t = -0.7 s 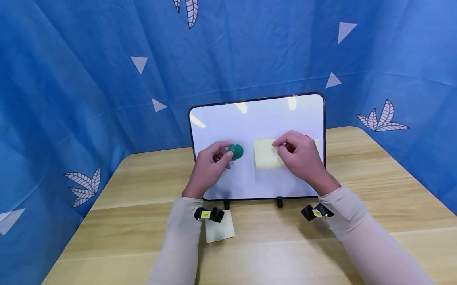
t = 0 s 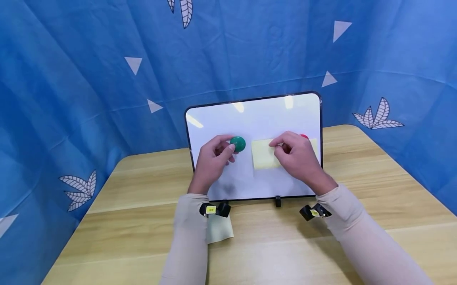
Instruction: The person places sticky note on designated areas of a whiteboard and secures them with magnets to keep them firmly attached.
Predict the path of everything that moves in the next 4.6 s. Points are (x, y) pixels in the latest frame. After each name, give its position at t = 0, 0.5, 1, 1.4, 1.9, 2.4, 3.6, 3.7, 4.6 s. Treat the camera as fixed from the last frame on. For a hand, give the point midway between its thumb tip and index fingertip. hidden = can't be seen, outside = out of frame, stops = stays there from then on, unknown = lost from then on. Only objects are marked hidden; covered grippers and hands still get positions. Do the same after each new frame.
green round magnet: (238, 144) (245, 147) (246, 148) (252, 147) (256, 146) (259, 146) stops
left hand: (233, 141) (240, 144) (241, 145) (247, 146) (252, 147) (255, 149) (253, 153) stops

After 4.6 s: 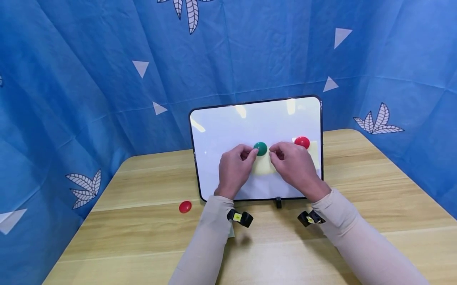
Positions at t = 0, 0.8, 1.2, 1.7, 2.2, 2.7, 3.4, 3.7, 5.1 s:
left hand: (253, 151) (251, 152) (251, 153) (247, 152) (251, 154) (249, 158) (236, 173) (230, 181) (187, 196)
right hand: (267, 152) (268, 157) (269, 155) (265, 159) (246, 181) (242, 192) (232, 212) (232, 222) (232, 230)

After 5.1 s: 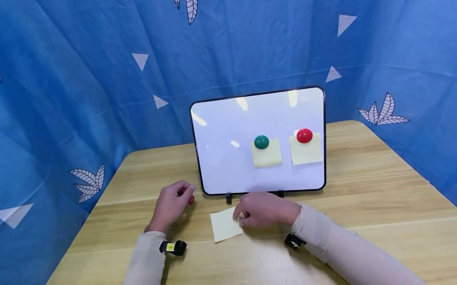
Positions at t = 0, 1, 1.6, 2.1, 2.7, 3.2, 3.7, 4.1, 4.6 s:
pale yellow sticky note: (226, 224) (234, 220) (240, 225) (242, 220) (239, 211) (237, 201) (237, 194) (237, 188) (240, 184)
left hand: (190, 191) (185, 198) (187, 203) (186, 201) stops
right hand: (235, 223) (236, 217) (241, 218) (243, 212) (237, 203) (236, 195) (236, 183) (239, 184) (239, 180)

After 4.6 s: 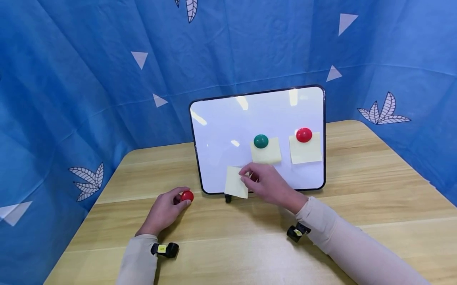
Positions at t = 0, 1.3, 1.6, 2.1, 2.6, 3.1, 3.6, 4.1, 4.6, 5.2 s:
pale yellow sticky note: (237, 182) (233, 163) (231, 162) (233, 159) stops
red round magnet: (187, 196) (187, 197) (187, 197) (187, 196) (188, 196) (188, 187) (195, 177) (206, 166) (215, 159) (220, 153)
left hand: (186, 196) (186, 196) (186, 197) (187, 196) (187, 195) (188, 185) (193, 174) (203, 163) (210, 156) (216, 151)
right hand: (238, 179) (236, 160) (233, 159) (234, 157) stops

